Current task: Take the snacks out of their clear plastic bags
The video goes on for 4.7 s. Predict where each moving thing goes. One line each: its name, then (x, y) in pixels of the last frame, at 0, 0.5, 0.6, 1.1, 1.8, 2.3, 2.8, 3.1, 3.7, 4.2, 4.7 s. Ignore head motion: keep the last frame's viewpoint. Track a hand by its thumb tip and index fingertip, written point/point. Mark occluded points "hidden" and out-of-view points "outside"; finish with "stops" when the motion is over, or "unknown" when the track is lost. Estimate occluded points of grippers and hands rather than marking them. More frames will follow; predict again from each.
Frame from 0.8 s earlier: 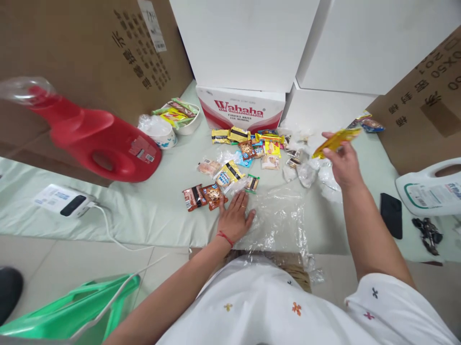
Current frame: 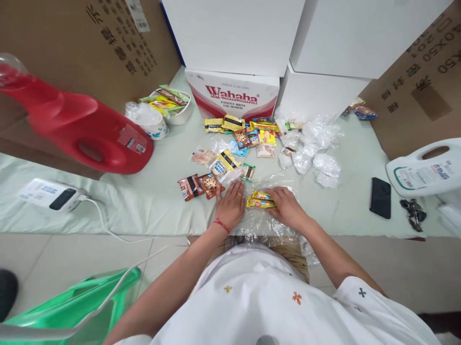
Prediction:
clear plastic wrap: (270, 213) (272, 211) (269, 212) (267, 213) (276, 210) (274, 208) (272, 211) (270, 209) (267, 209) (256, 197) (258, 200)
yellow snack bars: (261, 200) (276, 198) (261, 205) (258, 204) (262, 207) (262, 207) (262, 207) (262, 207) (262, 207) (262, 207) (272, 204)
yellow and red snack bars: (264, 126) (264, 126) (264, 126) (264, 126) (264, 126) (268, 131) (257, 206) (261, 203) (262, 201) (262, 201) (271, 201)
left hand: (243, 196)/(246, 183) (244, 195)/(245, 182) (242, 194)/(244, 182) (243, 197)/(246, 184) (242, 197)/(243, 184) (242, 196)/(243, 183) (242, 197)/(244, 184) (240, 196)/(243, 185) (232, 246)/(245, 237) (221, 196)/(220, 192) (259, 212)/(269, 203)
right hand: (272, 208)/(264, 193) (282, 206)/(276, 193) (272, 210)/(262, 196) (266, 209)/(260, 198) (264, 169)/(261, 161) (272, 140)/(270, 135) (267, 204)/(260, 198) (275, 215)/(268, 203) (296, 232)/(289, 231) (286, 185)/(285, 184) (260, 182)/(256, 177)

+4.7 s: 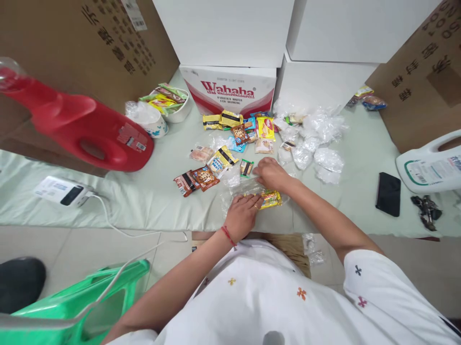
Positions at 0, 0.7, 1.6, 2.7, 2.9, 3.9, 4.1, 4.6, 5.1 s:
clear plastic wrap: (256, 196) (260, 200) (263, 199) (261, 190) (268, 195) (268, 192) (272, 196) (344, 188) (357, 110)
yellow snack bars: (269, 201) (261, 204) (262, 201) (261, 191) (267, 196) (268, 192) (273, 196) (345, 188) (357, 110)
yellow and red snack bars: (269, 197) (260, 200) (262, 198) (261, 189) (267, 194) (270, 192) (276, 196) (347, 187) hidden
left hand: (256, 209)/(267, 200) (237, 202)/(237, 179) (250, 205)/(247, 211) (253, 210)/(262, 207) (252, 198)/(254, 191) (263, 194)/(258, 182) (284, 195)/(274, 189) (268, 201)/(268, 201) (246, 206)/(249, 204)
right hand: (258, 178)/(255, 173) (267, 213)/(256, 214) (258, 218)/(256, 218) (260, 203)/(256, 195) (257, 212)/(255, 196) (284, 193)/(276, 185) (287, 205)/(282, 193) (356, 189)/(357, 189) (383, 126)/(372, 128)

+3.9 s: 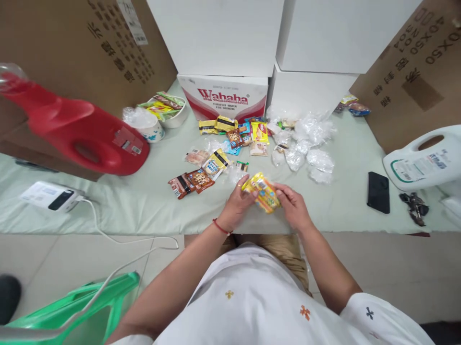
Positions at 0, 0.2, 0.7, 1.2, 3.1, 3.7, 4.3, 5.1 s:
clear plastic wrap: (262, 193) (267, 197) (337, 188) (344, 115) stops
yellow snack bars: (262, 193) (267, 197) (337, 188) (344, 115) stops
yellow and red snack bars: (264, 192) (271, 195) (339, 186) hidden hidden hidden hidden hidden
clear plastic wrap: (296, 157) (296, 157) (296, 157) (296, 157) (292, 158) (283, 193) (272, 199) (259, 207)
left hand: (257, 193)/(252, 182) (277, 193)/(268, 189) (262, 200)/(262, 201) (241, 207)/(244, 205) (191, 297)/(231, 300) (282, 194)/(275, 199) (259, 196)/(253, 199) (257, 201)/(252, 204)
right hand: (278, 191)/(270, 185) (281, 202)/(275, 192) (348, 188)/(348, 188) (367, 127)/(357, 130) (294, 152)/(291, 148) (288, 181)/(284, 179) (297, 193)/(291, 193) (271, 201)/(262, 201)

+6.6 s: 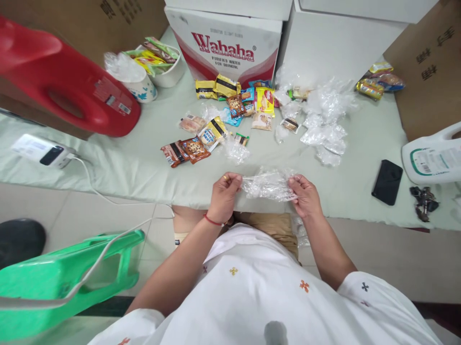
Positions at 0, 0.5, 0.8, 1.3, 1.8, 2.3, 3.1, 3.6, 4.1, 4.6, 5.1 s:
clear plastic wrap: (268, 186) (260, 179) (260, 175) (260, 182) (273, 189) (286, 177) (271, 176) (266, 191) (265, 192) (264, 188) (262, 191)
left hand: (245, 177)/(241, 182) (216, 173)/(210, 176) (223, 171)/(216, 175) (209, 168)/(209, 173) (267, 190)/(266, 200) (262, 190)/(258, 198) (236, 173)/(227, 182) (245, 181)/(244, 191) (233, 188)/(231, 199) (233, 189)/(229, 196) (223, 186)/(221, 190)
right hand: (287, 180)/(291, 182) (300, 176)/(300, 182) (280, 188)/(285, 177) (290, 164)/(293, 169) (287, 168)/(292, 174) (319, 145)/(313, 152) (293, 180)/(298, 187) (286, 186)/(288, 193) (299, 186)/(300, 193) (294, 185)/(297, 192) (294, 188)/(298, 195)

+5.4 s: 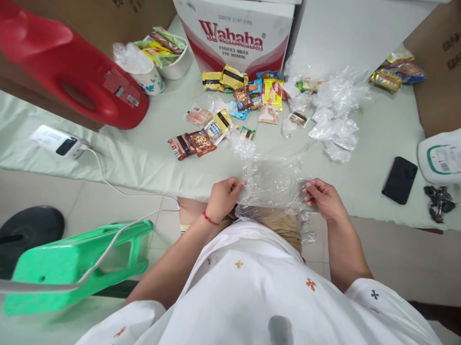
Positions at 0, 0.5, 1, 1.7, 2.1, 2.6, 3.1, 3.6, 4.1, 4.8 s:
clear plastic wrap: (272, 185) (276, 184) (278, 183) (276, 184) (272, 184) (280, 186) (281, 183) (277, 179) (286, 177) (285, 181)
pale pink snack packet: (269, 115) (269, 115) (269, 115) (269, 115) (269, 115) (269, 115) (269, 115) (269, 115) (269, 115) (278, 109)
left hand: (242, 182)/(236, 193) (246, 189)/(245, 195) (253, 191)/(253, 195) (245, 182)/(242, 185) (229, 180)/(226, 187) (249, 179)/(249, 184) (254, 167)/(249, 169) (219, 161)/(217, 164) (259, 174)/(262, 159) (263, 181)/(264, 160)
right hand: (304, 183)/(307, 190) (308, 181)/(310, 188) (308, 182)/(311, 189) (314, 177)/(309, 174) (311, 166)/(313, 173) (311, 171)/(312, 176) (312, 171)/(314, 176) (313, 159)/(312, 162) (319, 145)/(318, 145) (282, 116)/(282, 112)

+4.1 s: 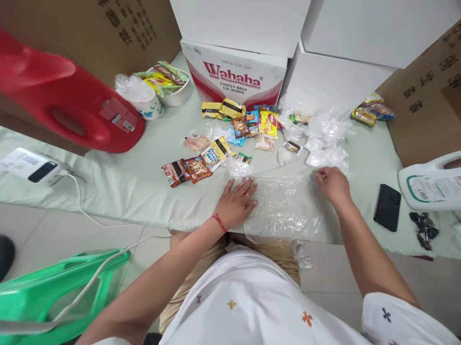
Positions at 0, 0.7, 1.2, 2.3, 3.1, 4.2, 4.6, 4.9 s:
clear plastic wrap: (283, 204) (283, 208) (278, 212) (272, 216) (277, 208) (278, 211) (277, 207) (277, 207)
pale pink snack packet: (265, 143) (275, 140) (274, 207) (271, 204) (271, 204) (277, 205) (280, 209) (280, 209)
pale pink snack packet: (196, 143) (196, 143) (196, 143) (196, 143) (290, 191) (276, 198) (280, 204) (280, 204)
right hand: (313, 172)/(312, 172) (278, 146)/(278, 142) (273, 198)/(269, 196) (206, 145)/(212, 141) (295, 198)/(287, 190) (274, 213)/(270, 192) (304, 222)/(300, 207) (311, 243)/(310, 233)

